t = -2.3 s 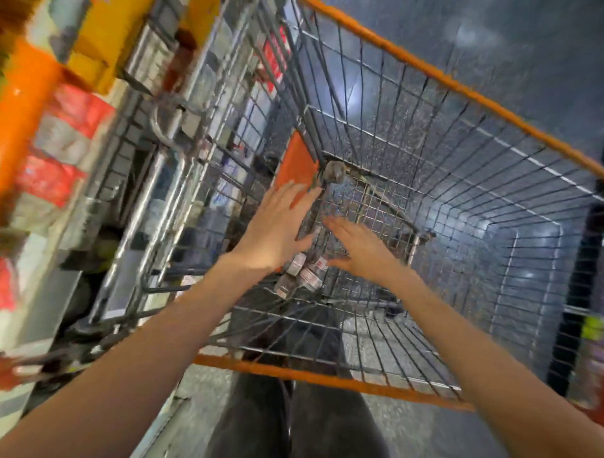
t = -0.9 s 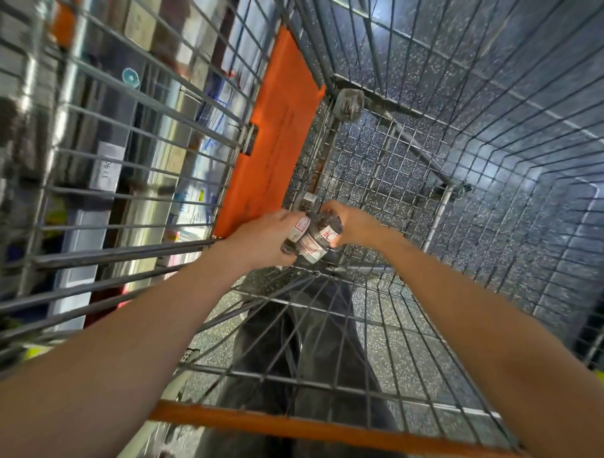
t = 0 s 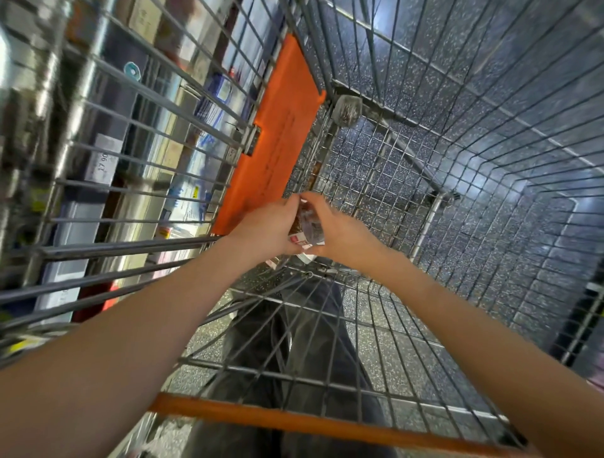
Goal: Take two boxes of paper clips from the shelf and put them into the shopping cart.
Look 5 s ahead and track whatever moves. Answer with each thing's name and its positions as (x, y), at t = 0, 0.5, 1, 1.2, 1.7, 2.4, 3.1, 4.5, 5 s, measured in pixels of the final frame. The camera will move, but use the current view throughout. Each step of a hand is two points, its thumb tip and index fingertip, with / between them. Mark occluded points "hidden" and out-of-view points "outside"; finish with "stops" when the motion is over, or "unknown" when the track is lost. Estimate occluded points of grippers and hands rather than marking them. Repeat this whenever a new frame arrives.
clear tub of silver paper clips: (310, 225) (294, 228) (293, 231) (294, 229) (294, 229) hidden hidden hidden hidden
clear tub of silver paper clips: (304, 253) (309, 246) (303, 245) (304, 247) (320, 235) (310, 228) (303, 236) (298, 231) (249, 201)
clear tub of silver paper clips: hidden hidden hidden hidden hidden hidden (322, 231) (330, 212) (318, 151)
left hand: (305, 252)/(302, 202) (286, 255)/(300, 202) (295, 265)/(293, 216) (288, 266)/(294, 219) (298, 278)/(298, 221) (316, 257)/(309, 205) (307, 258)/(301, 211) (305, 261)/(293, 214) (235, 243)/(218, 178)
right hand: (303, 250)/(303, 193) (317, 260)/(303, 223) (302, 261)/(302, 225) (302, 267)/(300, 227) (312, 261)/(319, 220) (291, 259)/(307, 210) (328, 247)/(320, 209) (335, 229)/(330, 183) (323, 186)/(317, 94)

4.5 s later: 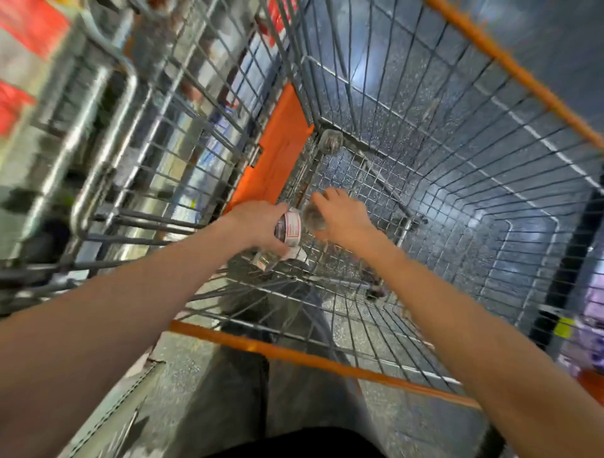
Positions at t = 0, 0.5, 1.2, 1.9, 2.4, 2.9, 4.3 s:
clear tub of silver paper clips: (288, 229) (264, 185) hidden hidden hidden hidden hidden
clear tub of silver paper clips: (314, 217) (307, 160) hidden hidden hidden hidden hidden
left hand: (292, 253)/(284, 217) (247, 219)/(237, 175) unknown
right hand: (318, 231)/(315, 194) (310, 184)/(308, 124) unknown

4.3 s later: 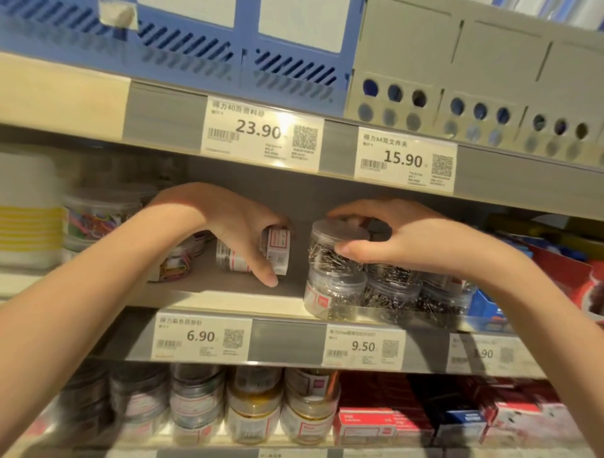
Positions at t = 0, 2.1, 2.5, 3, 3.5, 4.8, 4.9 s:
clear tub of silver paper clips: (275, 250) (316, 254) (317, 239) stops
clear tub of silver paper clips: (338, 246) (346, 220) (341, 237) (337, 244) (321, 264) stops
left hand: (281, 282)/(291, 244) (317, 258)/(301, 247) (309, 250)/(324, 221) (341, 257)/(335, 234) (318, 269)/(310, 259) (316, 271)/(338, 234) (300, 260)/(322, 223)
right hand: (330, 247)/(317, 213) (334, 226)/(333, 197) (332, 240)/(329, 202) (328, 250)/(327, 207) (353, 232)/(342, 214) (369, 226)/(359, 228) (372, 226)/(360, 227)

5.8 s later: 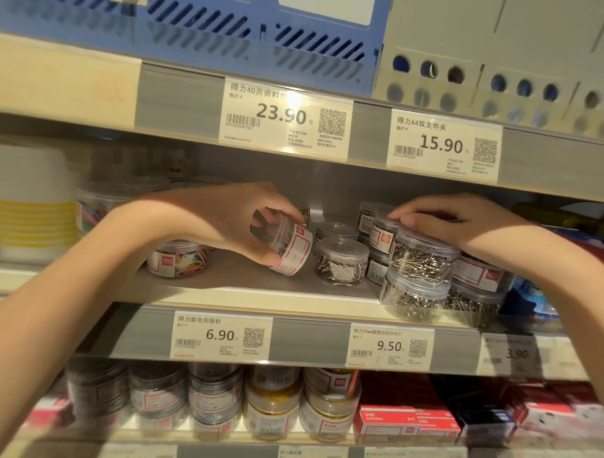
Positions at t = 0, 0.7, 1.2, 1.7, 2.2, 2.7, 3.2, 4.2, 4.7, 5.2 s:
clear tub of silver paper clips: (287, 246) (326, 285) (346, 288) (363, 289) (354, 283) stops
clear tub of colored paper clips: (301, 226) (301, 226) (301, 226) (301, 226) (301, 226) (290, 226) (289, 224) (170, 211) (173, 214) (176, 213)
left hand: (290, 267)/(312, 227) (338, 289)/(359, 244) (365, 296)/(387, 263) (388, 297)/(407, 246) (321, 289)/(339, 246) (277, 272)/(282, 266) (243, 283)/(259, 262) (207, 285)/(217, 291) (204, 283)/(215, 295) (204, 282)/(211, 296)
right hand: (398, 218)/(380, 221) (396, 217)/(384, 220) (398, 218)/(382, 218) (397, 217)/(382, 220) (367, 207)/(352, 208) (284, 220)/(280, 193) (285, 242)/(277, 208) (159, 218)/(183, 189) (168, 227)/(172, 190) (168, 228)/(179, 180)

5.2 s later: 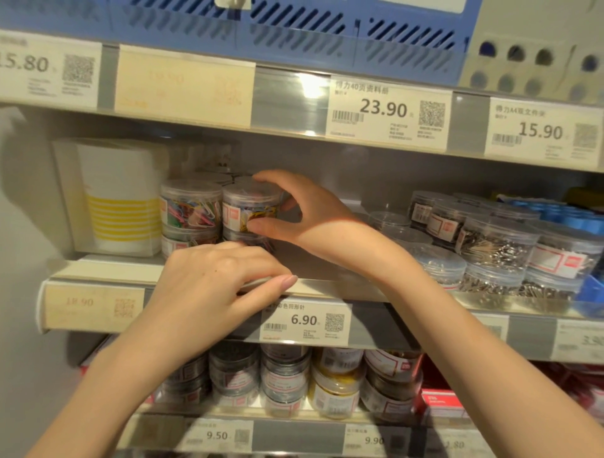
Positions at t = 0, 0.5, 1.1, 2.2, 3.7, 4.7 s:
left hand: (293, 271)/(290, 284) (292, 279)/(295, 265) (337, 308)/(332, 251) outside outside outside
right hand: (245, 220)/(249, 175) (298, 228)/(299, 190) (403, 307)/(405, 259) outside outside outside

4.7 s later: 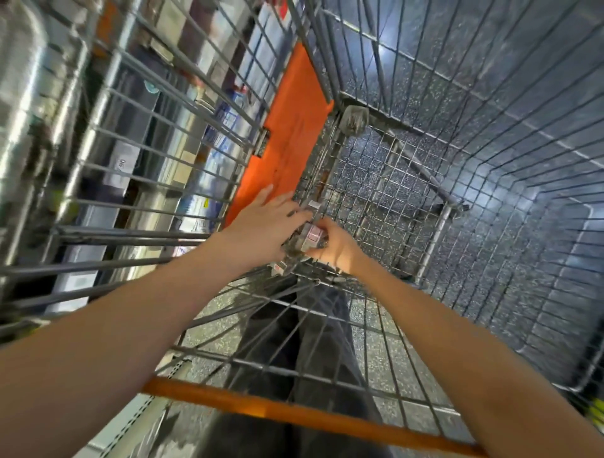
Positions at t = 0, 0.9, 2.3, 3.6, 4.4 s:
clear tub of silver paper clips: (311, 238) (336, 230) (310, 245) hidden hidden
clear tub of silver paper clips: (312, 209) (312, 209) (328, 217) (322, 241) (305, 268)
clear tub of silver paper clips: (282, 265) hidden hidden hidden (305, 242)
left hand: (290, 254)/(317, 205) (324, 257)/(331, 220) (312, 265)/(323, 223) (329, 265)/(326, 226) (303, 284)/(301, 246)
right hand: (312, 253)/(316, 227) (327, 249)/(333, 207) (324, 230)/(331, 210) (332, 259)/(325, 222) (308, 257)/(301, 228)

